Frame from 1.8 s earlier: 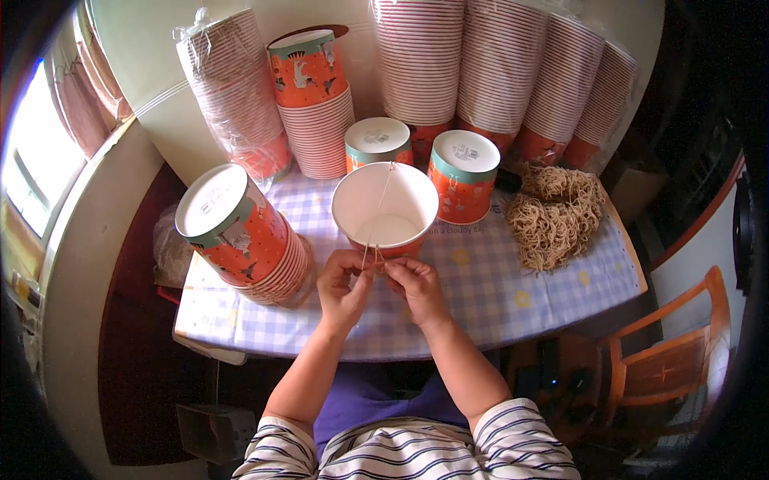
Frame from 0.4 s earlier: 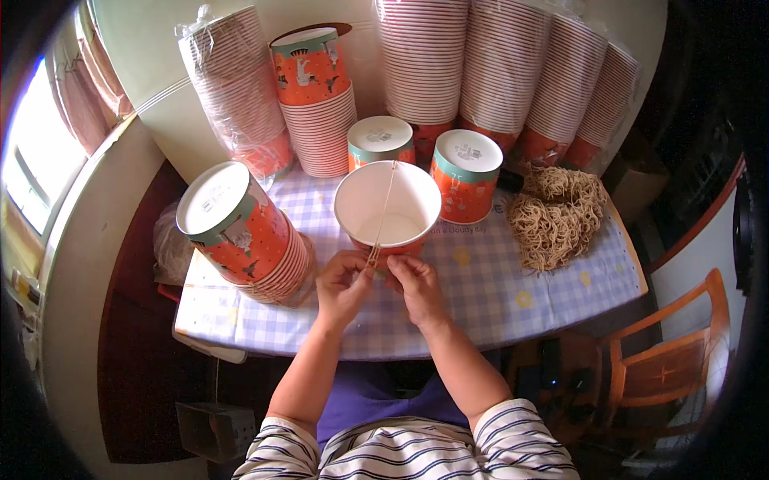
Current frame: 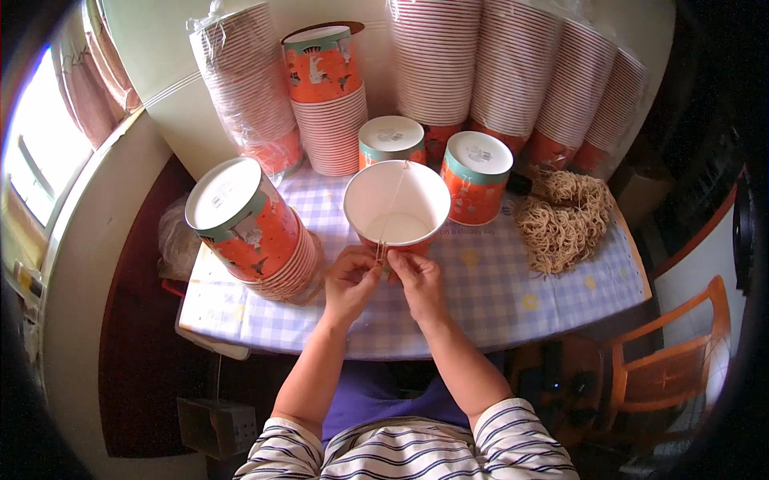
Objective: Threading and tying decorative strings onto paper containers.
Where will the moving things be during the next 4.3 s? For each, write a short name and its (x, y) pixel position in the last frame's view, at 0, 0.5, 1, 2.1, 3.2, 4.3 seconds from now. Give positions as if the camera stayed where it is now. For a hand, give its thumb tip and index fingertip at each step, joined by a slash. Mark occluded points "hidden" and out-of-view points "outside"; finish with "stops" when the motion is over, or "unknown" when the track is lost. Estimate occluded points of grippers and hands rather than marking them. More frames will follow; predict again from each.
left hand: (378, 269)/(376, 264) (375, 264)/(372, 260) (369, 261)/(367, 260) (372, 262)/(363, 254) (383, 269)/(382, 252) (378, 265)/(376, 259)

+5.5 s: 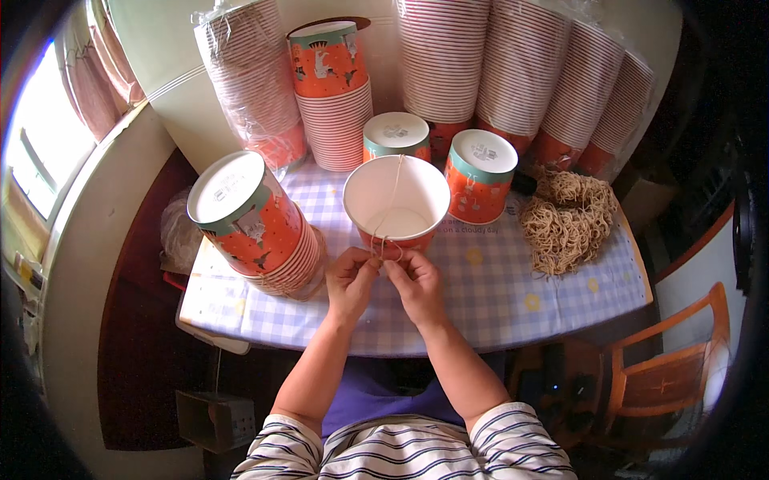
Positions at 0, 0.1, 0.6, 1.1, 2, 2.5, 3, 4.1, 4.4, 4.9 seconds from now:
open orange paper bucket with white interior: (396, 203) (398, 203) (397, 202) (395, 204) (395, 204) (397, 203) (397, 203) (396, 206) (393, 208) (381, 206)
piece of tan twine: (375, 242) (376, 242) (376, 240) (375, 242) (375, 242) (374, 242) (375, 242) (376, 242) (354, 233) (354, 228)
left hand: (374, 259)/(375, 260) (376, 261)/(376, 260) (378, 257)/(379, 255) (385, 261)/(384, 251) (376, 259)/(376, 255) (376, 258)/(376, 258) (377, 259)/(377, 259) (373, 265)/(373, 268) (352, 254)/(355, 257) (382, 265)/(378, 253)

